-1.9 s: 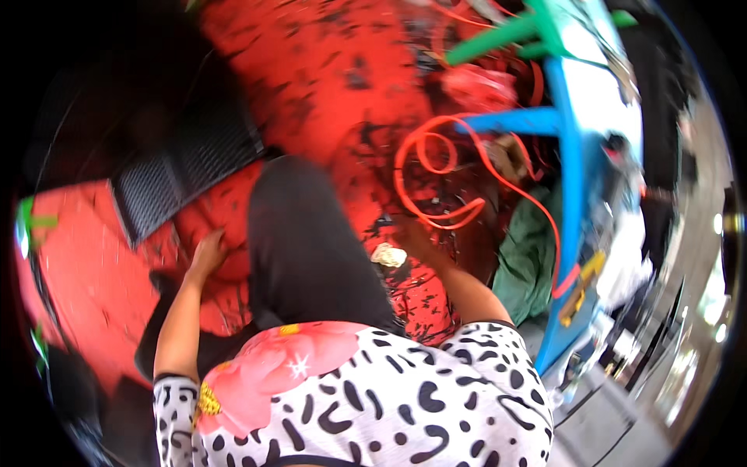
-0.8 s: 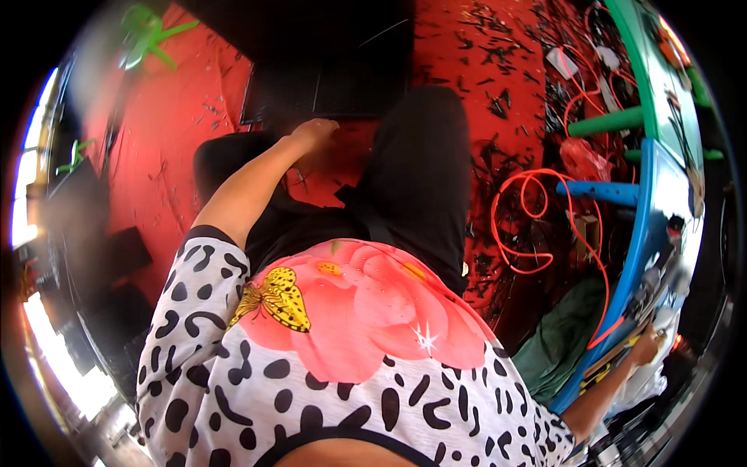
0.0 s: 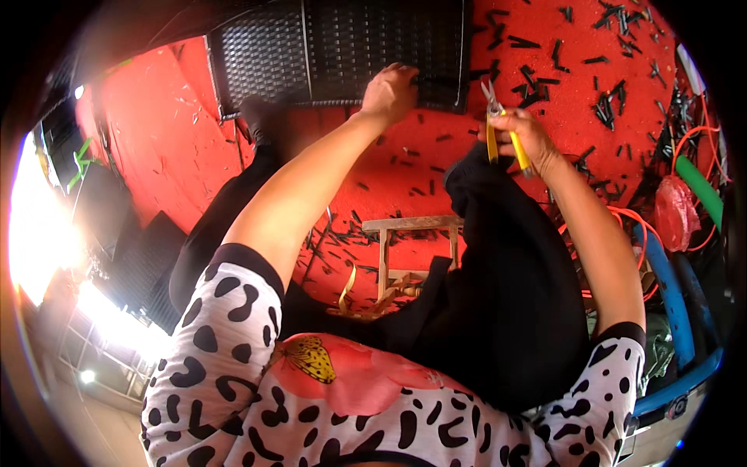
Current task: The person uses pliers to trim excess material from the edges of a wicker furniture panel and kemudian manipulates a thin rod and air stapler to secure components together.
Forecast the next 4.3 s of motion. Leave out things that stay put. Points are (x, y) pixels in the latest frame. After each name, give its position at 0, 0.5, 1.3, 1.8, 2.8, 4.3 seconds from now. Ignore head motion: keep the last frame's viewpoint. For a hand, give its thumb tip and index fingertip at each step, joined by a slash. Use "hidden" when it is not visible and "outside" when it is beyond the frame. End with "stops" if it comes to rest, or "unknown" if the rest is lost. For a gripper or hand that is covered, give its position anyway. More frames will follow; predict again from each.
yellow-handled cutting pliers: (502, 126) (464, 135) (452, 129) (450, 126) (455, 126) (450, 67)
left hand: (413, 85)/(414, 71) (448, 80)/(440, 79) (451, 75)/(447, 83) (450, 74)/(446, 81) (450, 77)/(444, 86) outside
right hand: (494, 113)/(490, 121) (463, 107)/(458, 117) (458, 102)/(449, 110) (457, 98)/(451, 107) (461, 95)/(455, 106) (465, 40)/(445, 43)

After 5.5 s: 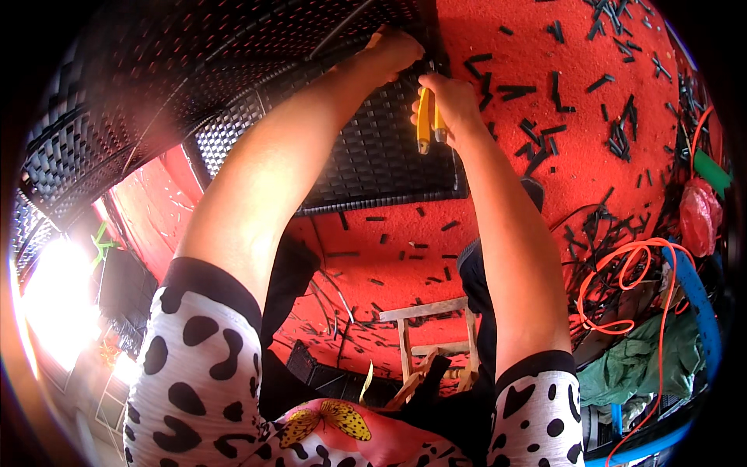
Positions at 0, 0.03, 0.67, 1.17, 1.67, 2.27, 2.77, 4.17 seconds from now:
yellow-handled cutting pliers: (430, 112) (430, 112) (426, 111) (451, 123) (622, 216) (593, 221) (574, 204) (238, 236)
left hand: (421, 48)/(419, 50) (421, 49)/(419, 50) (420, 46)/(409, 51) (415, 89)/(417, 89) (587, 244)/(577, 187) (428, 277)/(430, 269) (355, 282)/(358, 272) (232, 206)/(228, 206)
right hand: (422, 74)/(420, 88) (422, 74)/(420, 88) (420, 73)/(418, 87) (445, 102)/(447, 115) (631, 194)/(631, 188) (584, 206)/(593, 201) (560, 189)/(573, 180) (232, 234)/(237, 236)

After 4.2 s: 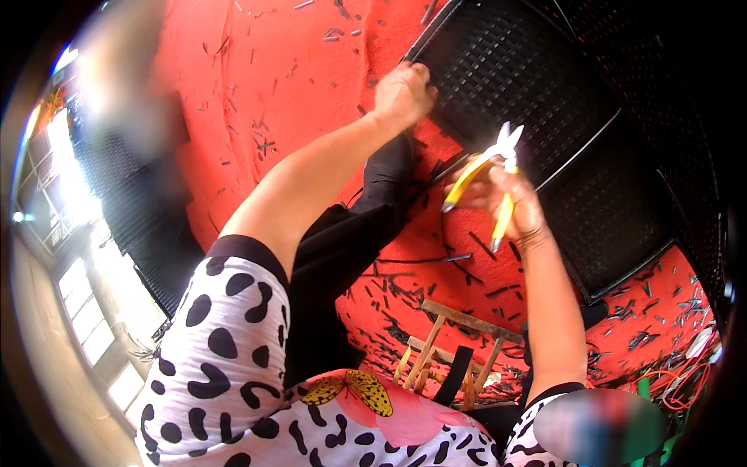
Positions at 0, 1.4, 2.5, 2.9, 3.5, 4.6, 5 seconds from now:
yellow-handled cutting pliers: (493, 173) (429, 165) (416, 103) (412, 101) (419, 99) (502, 185) (423, 262)
left hand: (445, 95)/(433, 85) (425, 73)/(417, 69) (396, 65)/(383, 66) (404, 56)/(393, 58) (414, 64)/(410, 61) (401, 174)/(399, 164) (423, 68)/(407, 61)
right hand: (495, 167)/(477, 161) (412, 132)/(421, 148) (420, 97)/(432, 101) (412, 88)/(430, 92) (417, 96)/(428, 99) (533, 171)/(482, 159) (442, 249)/(397, 251)

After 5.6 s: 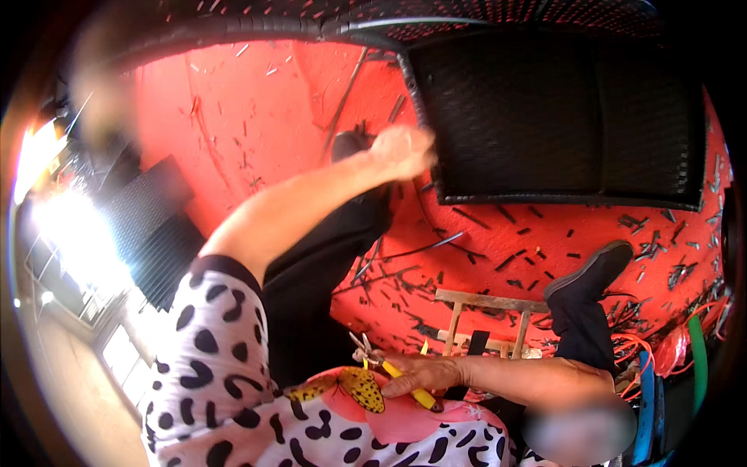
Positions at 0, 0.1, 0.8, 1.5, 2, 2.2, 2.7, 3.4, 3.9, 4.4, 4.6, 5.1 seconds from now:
yellow-handled cutting pliers: (391, 370) (393, 360) (445, 140) (422, 112) (428, 112) (428, 120) (533, 222) (453, 173) (405, 85) (317, 56) (293, 56) (292, 54)
black L-shaped wicker panel: (514, 35) outside stops
left hand: (431, 150)/(418, 144) (422, 111)/(425, 102) (417, 75)/(423, 75) (426, 82)/(421, 79) (423, 73)/(429, 73) (428, 80)/(430, 79) (241, 171)/(244, 161) outside (240, 29)/(263, 36) (221, 33)/(240, 39) (224, 39)/(245, 46) (231, 29)/(250, 37)
right hand: (381, 392)/(363, 373) (384, 376)/(367, 354) (433, 148)/(477, 132) (416, 116)/(448, 112) (425, 113)/(448, 110) (428, 122)/(457, 120) (526, 236)/(554, 200) (432, 188)/(457, 136) (348, 86)/(382, 50) (318, 80)/(353, 24) (296, 76)/(333, 22) (287, 70)/(311, 23)

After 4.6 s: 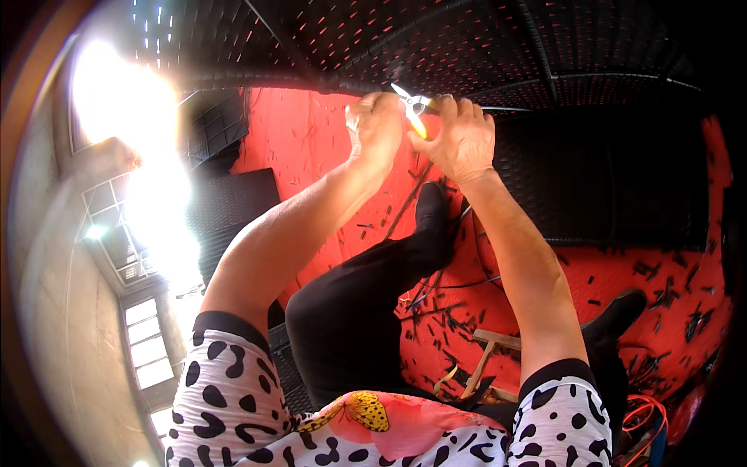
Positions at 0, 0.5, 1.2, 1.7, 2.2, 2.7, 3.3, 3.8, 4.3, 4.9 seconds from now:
yellow-handled cutting pliers: (418, 117) (417, 116) (429, 121) (430, 131) (432, 131) (420, 127) (417, 129) (417, 130) (416, 131) (528, 188)
left hand: (390, 97)/(400, 105) (395, 93)/(403, 101) (405, 99)/(415, 106) (397, 77)/(413, 105) (399, 103)/(404, 110) (401, 101)/(412, 111) (399, 101)/(411, 106) (397, 99)/(405, 107) (399, 110)/(406, 116) (368, 223)/(364, 224)
right hand: (417, 129)/(441, 104) (414, 124)/(429, 101) (413, 139)/(436, 113) (420, 141)/(439, 109) (429, 143)/(445, 110) (410, 135)/(428, 103) (407, 134)/(426, 102) (409, 134)/(429, 118) (407, 136)/(426, 118) (535, 205)/(553, 176)

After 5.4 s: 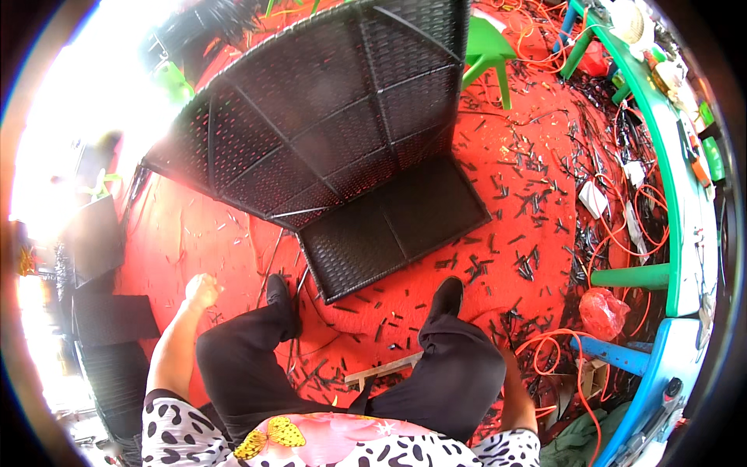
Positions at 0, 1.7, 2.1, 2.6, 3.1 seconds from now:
black L-shaped wicker panel: (344, 146) (292, 205) (269, 202) (273, 201) (255, 193)
left hand: (213, 286)/(209, 288) (93, 221)/(88, 216) (134, 274)/(124, 268) (149, 242)/(130, 239) (241, 283)/(228, 244)
right hand: (482, 348)/(487, 343) (461, 184)/(459, 187) (412, 90)/(433, 77) (419, 300)/(444, 287) (334, 313)/(358, 303)

